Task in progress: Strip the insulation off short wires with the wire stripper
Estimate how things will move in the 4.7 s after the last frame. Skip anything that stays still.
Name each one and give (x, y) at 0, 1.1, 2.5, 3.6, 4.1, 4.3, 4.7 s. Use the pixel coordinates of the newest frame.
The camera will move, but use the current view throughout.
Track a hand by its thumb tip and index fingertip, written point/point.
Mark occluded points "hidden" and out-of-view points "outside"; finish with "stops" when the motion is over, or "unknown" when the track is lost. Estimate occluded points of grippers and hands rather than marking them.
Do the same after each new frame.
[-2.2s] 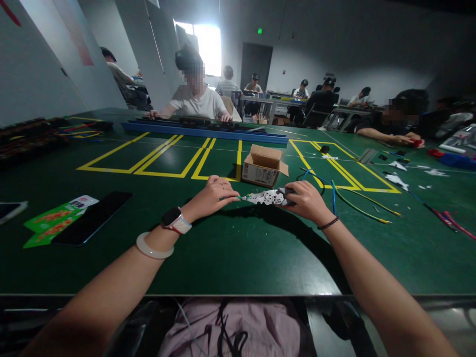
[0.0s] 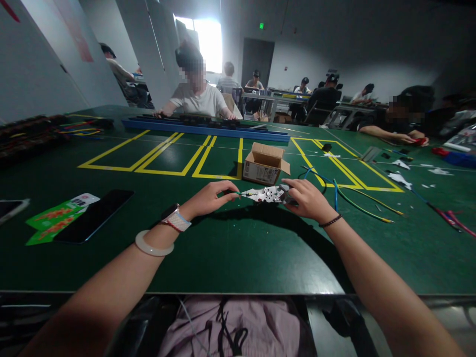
left hand: (238, 196)/(239, 196) (236, 197)/(233, 207) (238, 199)/(239, 198) (239, 196)/(240, 197) (238, 195)/(236, 202) (238, 196)/(237, 201) (237, 196)/(239, 197)
right hand: (284, 204)/(284, 197) (286, 200)/(283, 198) (292, 197)/(287, 195) (287, 199)/(286, 196) (285, 202)/(282, 195) (284, 203)/(282, 197) (282, 205)/(281, 200)

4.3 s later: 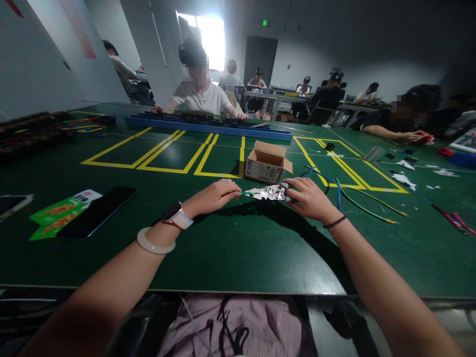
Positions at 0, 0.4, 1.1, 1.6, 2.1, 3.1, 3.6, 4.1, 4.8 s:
left hand: (239, 195)/(239, 200) (239, 194)/(241, 195) (239, 189)/(236, 197) (238, 191)/(238, 196) (238, 192)/(239, 195) (236, 191)/(230, 199) stops
right hand: (286, 202)/(284, 196) (284, 204)/(283, 199) (283, 207)/(288, 201) (283, 205)/(286, 214) (282, 206)/(283, 208) (283, 206)/(279, 199) (283, 207)/(277, 199) (285, 207)/(278, 200) (285, 209)/(279, 203)

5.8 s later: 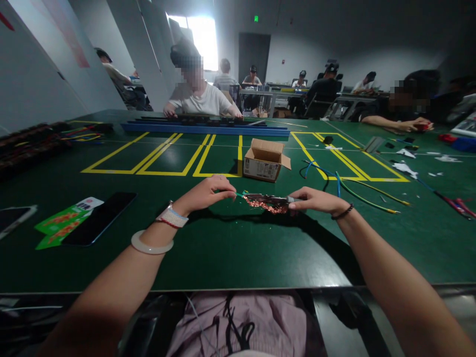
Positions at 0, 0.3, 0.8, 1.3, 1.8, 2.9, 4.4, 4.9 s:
metal wire stripper with grey handles: (277, 201) (278, 205) (277, 201) (274, 191) (271, 195) (272, 202) (286, 196) (278, 171)
left hand: (237, 196)/(235, 199) (238, 199)/(238, 199) (237, 193)/(236, 194) (233, 185)/(228, 195) (233, 189)/(229, 199) (232, 199)/(233, 207) (229, 192)/(232, 192) (231, 193)/(234, 194)
right hand: (290, 209)/(286, 212) (292, 207)/(291, 222) (289, 205)/(285, 213) (284, 203)/(281, 196) (282, 206)/(276, 198) (282, 211)/(275, 211) (296, 192)/(304, 210) (283, 185)/(286, 195)

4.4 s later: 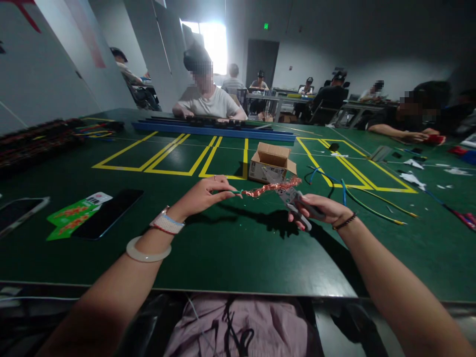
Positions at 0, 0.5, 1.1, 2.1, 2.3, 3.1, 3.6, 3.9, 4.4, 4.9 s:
metal wire stripper with grey handles: (291, 200) (283, 176) (287, 181) (285, 186) (291, 179) (284, 184) (283, 186) (280, 185) (290, 179) (284, 187)
short green wire with frayed copper strands: (248, 193) (251, 197) (254, 194) (253, 198) (253, 197) (256, 209) (257, 204) (251, 198) (244, 175) (246, 175)
left hand: (235, 194)/(238, 195) (237, 195)/(239, 196) (241, 194)/(243, 197) (237, 191)/(244, 186) (236, 190)/(239, 187) (243, 209)/(247, 208) (240, 206)/(245, 206) (238, 199)/(242, 198) (247, 194)/(246, 195) (253, 192)/(254, 201)
right hand: (301, 197)/(308, 216) (288, 189)/(291, 200) (292, 185)/(294, 194) (288, 191)/(287, 203) (290, 188)/(289, 198) (286, 192)/(283, 191) (285, 195)/(282, 193) (289, 195)/(284, 192) (291, 195)/(286, 195) (291, 202)/(286, 195)

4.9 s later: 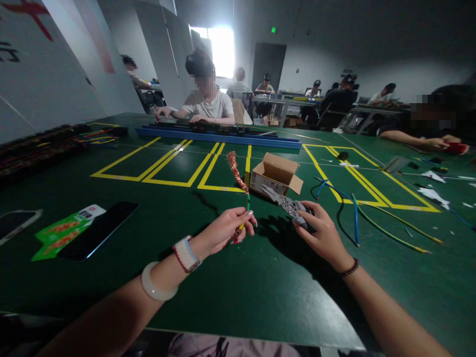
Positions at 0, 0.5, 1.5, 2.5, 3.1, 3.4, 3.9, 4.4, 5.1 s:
metal wire stripper with grey handles: (289, 206) (278, 215) (302, 208) (277, 241) (273, 243) (272, 238) (291, 216) (296, 213) (290, 214)
short green wire with frayed copper strands: (247, 193) (247, 201) (252, 222) (247, 249) (244, 252) (247, 251) (254, 229) (255, 228) (253, 236)
left hand: (254, 213)/(254, 223) (254, 224)/(256, 233) (236, 220)/(237, 220) (237, 222)/(234, 230) (230, 221)/(237, 228) (232, 226)/(239, 228) (233, 220)/(241, 219) (235, 223)/(241, 224) (237, 234)/(239, 240)
right hand: (296, 224)/(291, 215) (291, 232)/(284, 220) (309, 227)/(308, 222) (298, 256)/(286, 246) (290, 256)/(282, 244) (287, 252)/(281, 244) (303, 232)/(303, 229) (307, 229)/(303, 222) (306, 228)/(302, 220)

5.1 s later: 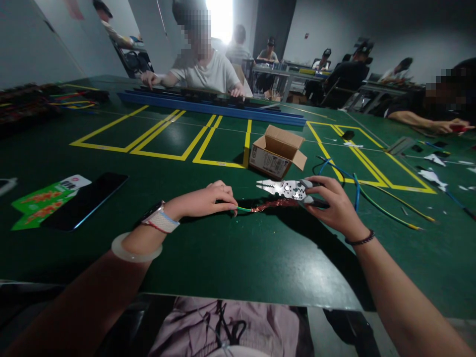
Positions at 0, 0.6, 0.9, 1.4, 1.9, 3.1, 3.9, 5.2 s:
metal wire stripper with grey handles: (292, 189) (293, 185) (295, 185) (289, 194) (274, 211) (267, 213) (263, 218) (266, 212)
short green wire with frayed copper strands: (252, 210) (249, 199) (246, 201) (249, 217) (246, 219) (244, 222) (241, 228) (244, 223)
left hand: (236, 208)/(237, 215) (234, 196)/(231, 191) (228, 176)/(229, 184) (234, 186)/(231, 195) (236, 183)/(227, 194) (236, 191)/(233, 194) (239, 194)/(231, 201) (237, 185)/(227, 195)
right hand: (306, 204)/(304, 196) (300, 201)/(301, 197) (301, 201)/(302, 197) (297, 208)/(295, 202) (293, 221)/(284, 211) (284, 221)/(275, 211) (274, 228)/(266, 202) (277, 222)/(275, 216)

